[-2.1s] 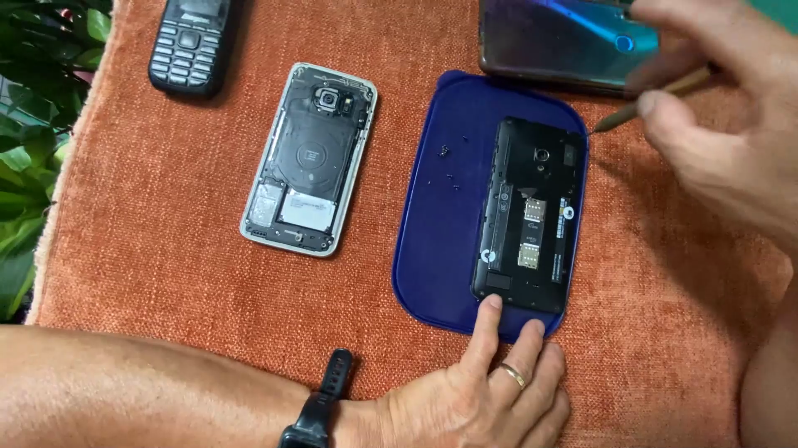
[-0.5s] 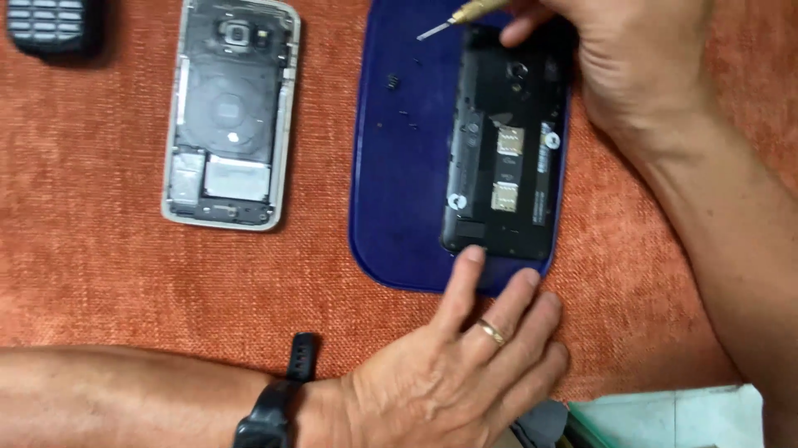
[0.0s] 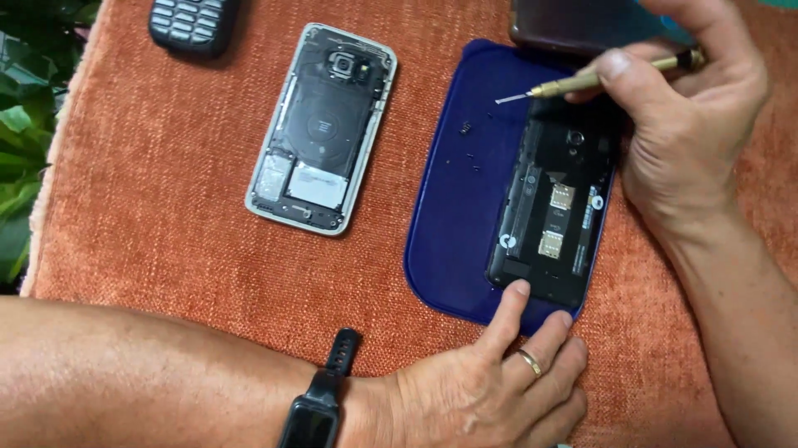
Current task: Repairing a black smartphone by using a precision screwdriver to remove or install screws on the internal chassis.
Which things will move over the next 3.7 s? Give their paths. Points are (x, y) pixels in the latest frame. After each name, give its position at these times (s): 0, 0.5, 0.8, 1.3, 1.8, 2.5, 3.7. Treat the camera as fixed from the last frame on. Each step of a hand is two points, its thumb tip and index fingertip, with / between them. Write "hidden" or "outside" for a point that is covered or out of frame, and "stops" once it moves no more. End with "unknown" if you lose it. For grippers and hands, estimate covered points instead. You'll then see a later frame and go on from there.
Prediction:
gold precision screwdriver: (598, 78) (594, 88) (615, 87) (629, 243) (613, 243) stops
left hand: (552, 405)/(581, 384) (552, 404)/(583, 380) (548, 407)/(584, 384) outside/(587, 405) outside/(583, 404) (545, 444)/(584, 402) (545, 443)/(581, 400)
right hand: (601, 56)/(638, 1) (591, 58)/(630, 8) (618, 55)/(655, 1) (655, 211)/(677, 150) (624, 208)/(655, 156) (615, 217)/(649, 165) (626, 245)/(660, 157)

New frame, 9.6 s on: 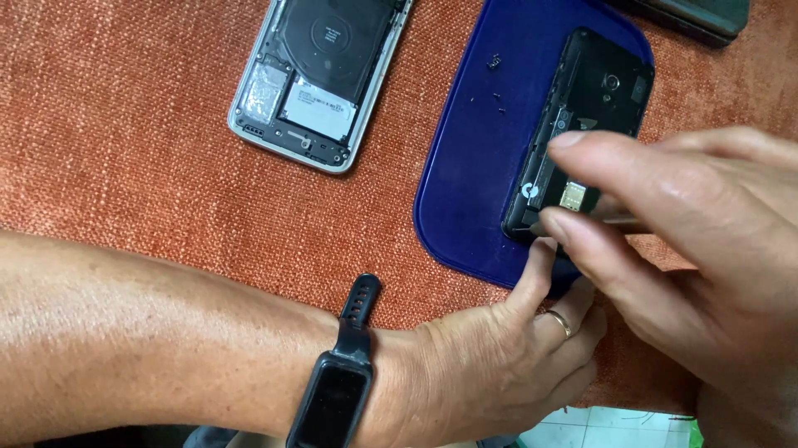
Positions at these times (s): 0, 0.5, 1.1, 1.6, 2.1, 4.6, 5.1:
gold precision screwdriver: hidden hidden (592, 234) (582, 240) (572, 246) hidden (610, 261)
left hand: (563, 387)/(592, 342) (565, 380)/(587, 335) (568, 390)/(595, 354) (565, 383)/(581, 347) (564, 382)/(587, 345) (533, 427)/(536, 396) (538, 426)/(544, 411)

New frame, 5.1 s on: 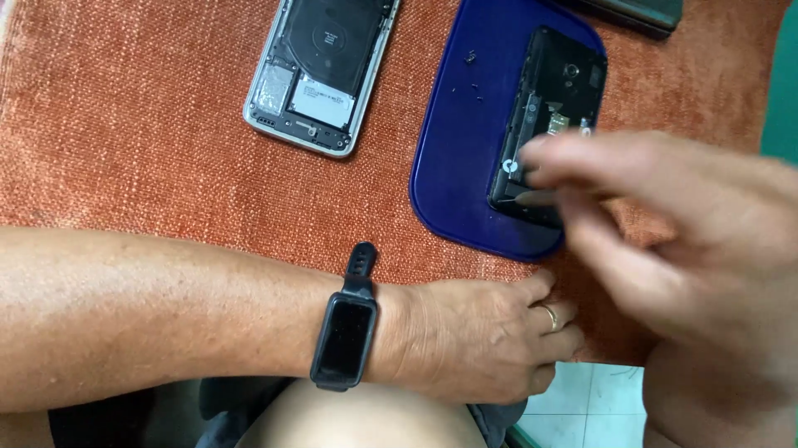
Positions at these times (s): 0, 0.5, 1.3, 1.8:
gold precision screwdriver: (567, 197) (580, 192) (582, 188) (576, 184)
right hand: (570, 174)/(537, 147) (551, 179)/(542, 120) (551, 143)/(533, 119) (536, 160)/(551, 117)

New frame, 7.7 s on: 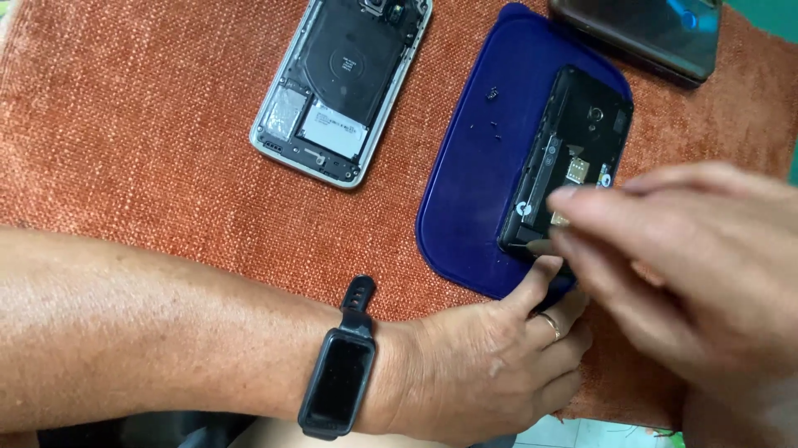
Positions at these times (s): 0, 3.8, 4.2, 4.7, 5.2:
gold precision screwdriver: (564, 249) (630, 239) (660, 264) (612, 265) (572, 265)
left hand: (547, 397)/(571, 362) outside outside outside/(608, 442) (558, 427)/(590, 395)
right hand: (557, 236)/(549, 199) (584, 206)/(577, 177) (611, 234)/(608, 217) (613, 276)/(564, 233) (576, 235)/(582, 234)

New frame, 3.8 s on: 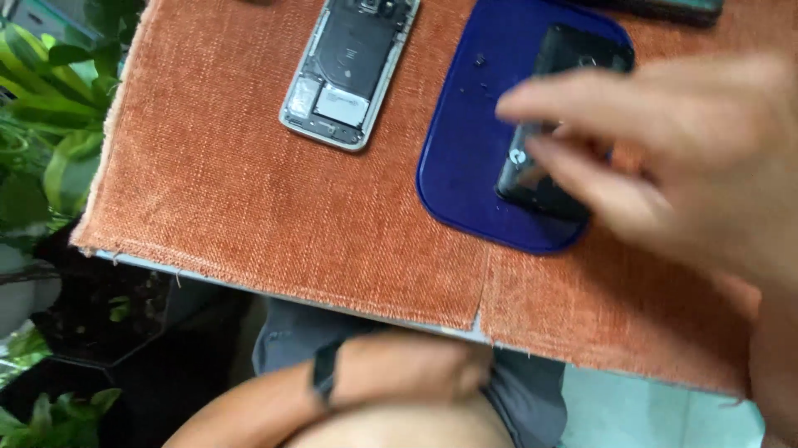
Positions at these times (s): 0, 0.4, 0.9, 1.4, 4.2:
gold precision screwdriver: (574, 149) (587, 159) (553, 171) (524, 181) (528, 149)
left hand: (487, 415)/(464, 411) outside (536, 366)/(583, 352) (540, 346)/(578, 322) (533, 325)/(555, 302)
right hand: (527, 126)/(515, 100) (537, 138)/(527, 120) (546, 176)/(498, 144) (524, 153)/(533, 154) (510, 128)/(497, 97)

